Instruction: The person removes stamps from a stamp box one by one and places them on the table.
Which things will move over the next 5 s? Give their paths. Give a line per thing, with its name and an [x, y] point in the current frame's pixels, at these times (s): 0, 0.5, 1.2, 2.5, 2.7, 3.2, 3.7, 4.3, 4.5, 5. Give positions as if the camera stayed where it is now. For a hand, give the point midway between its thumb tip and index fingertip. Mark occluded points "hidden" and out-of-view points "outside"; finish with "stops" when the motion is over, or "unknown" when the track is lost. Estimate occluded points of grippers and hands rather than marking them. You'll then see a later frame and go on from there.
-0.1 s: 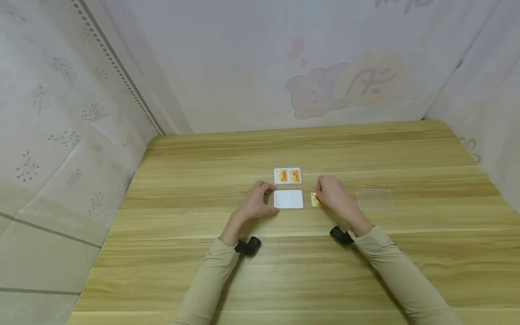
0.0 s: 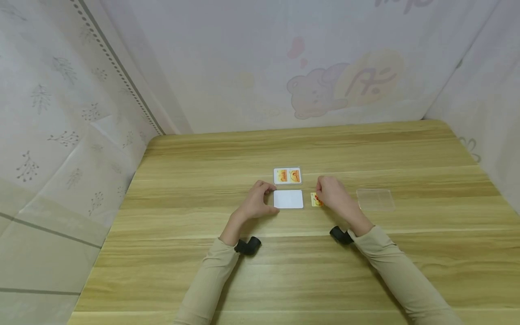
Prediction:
left hand: [271, 202] [273, 191] [293, 185] [336, 189] [343, 190] [357, 195] [363, 197] stops
right hand: [315, 192] [320, 184] [336, 182] [367, 189] [371, 191] [379, 195] [382, 197] [383, 199] [383, 199] [387, 201]

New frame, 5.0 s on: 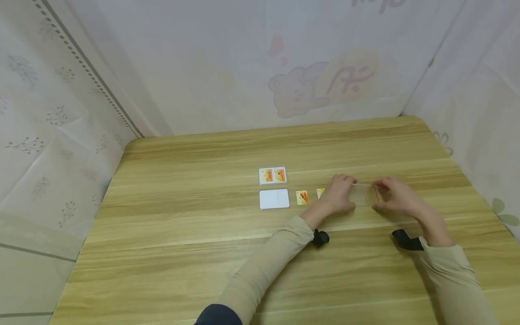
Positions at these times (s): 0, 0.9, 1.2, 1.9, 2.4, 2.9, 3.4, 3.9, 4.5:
clear plastic box lid: [363, 194] [363, 192] [363, 189] [350, 186] [340, 185] [334, 185] [325, 186] [313, 186] [302, 186]
left hand: [350, 193] [350, 189] [349, 187] [337, 183] [327, 182] [321, 181] [312, 182] [302, 183] [292, 182]
right hand: [369, 196] [372, 194] [372, 192] [360, 188] [351, 186] [343, 185] [336, 185] [325, 185] [315, 185]

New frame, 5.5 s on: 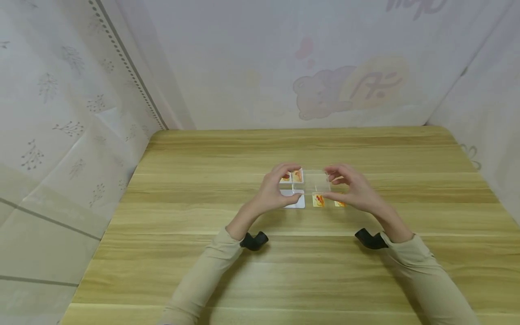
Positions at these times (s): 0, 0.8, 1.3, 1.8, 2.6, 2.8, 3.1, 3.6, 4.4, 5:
clear plastic box lid: [311, 182] [298, 183] [295, 183] [292, 184] [293, 190] [293, 190] [292, 191] [291, 194] stops
left hand: [294, 182] [281, 182] [277, 183] [275, 186] [276, 190] [276, 190] [276, 192] [276, 194] stops
right hand: [318, 184] [306, 184] [302, 185] [299, 187] [299, 190] [299, 191] [299, 193] [297, 196] [296, 199] [295, 200]

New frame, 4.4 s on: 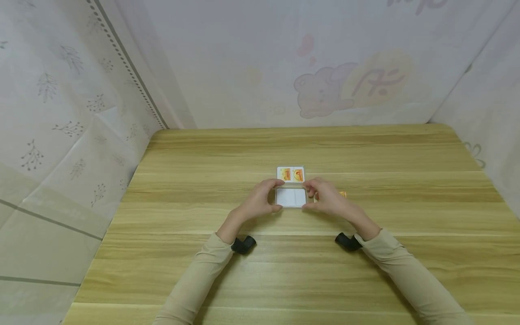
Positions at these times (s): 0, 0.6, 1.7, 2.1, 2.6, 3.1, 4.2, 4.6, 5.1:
left hand: [276, 196] [276, 197] [276, 195] [268, 181] [270, 175] stops
right hand: [297, 199] [296, 200] [296, 196] [295, 184] [293, 175] [291, 171] [288, 174] stops

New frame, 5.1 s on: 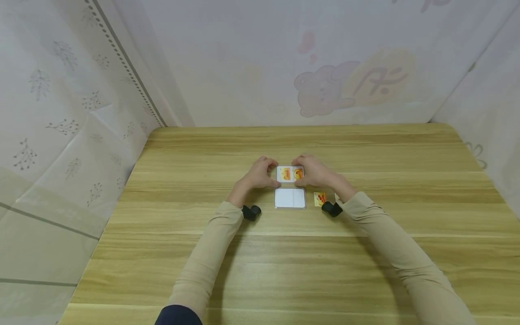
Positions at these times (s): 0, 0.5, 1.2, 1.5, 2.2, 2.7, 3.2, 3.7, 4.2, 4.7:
clear plastic box lid: [291, 173] [292, 173] [296, 172] [300, 172] [312, 171] [323, 172] [335, 173] [346, 173] [356, 174] [362, 175]
right hand: [288, 175] [291, 173] [300, 172] [304, 172] [315, 171] [326, 171] [337, 172] [347, 174] [356, 175] [362, 175]

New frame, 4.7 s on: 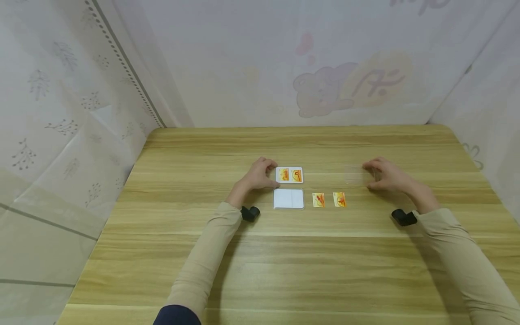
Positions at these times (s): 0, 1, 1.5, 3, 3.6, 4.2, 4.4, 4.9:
right hand: [361, 176] [355, 171] [339, 168] [297, 168] [289, 170] stops

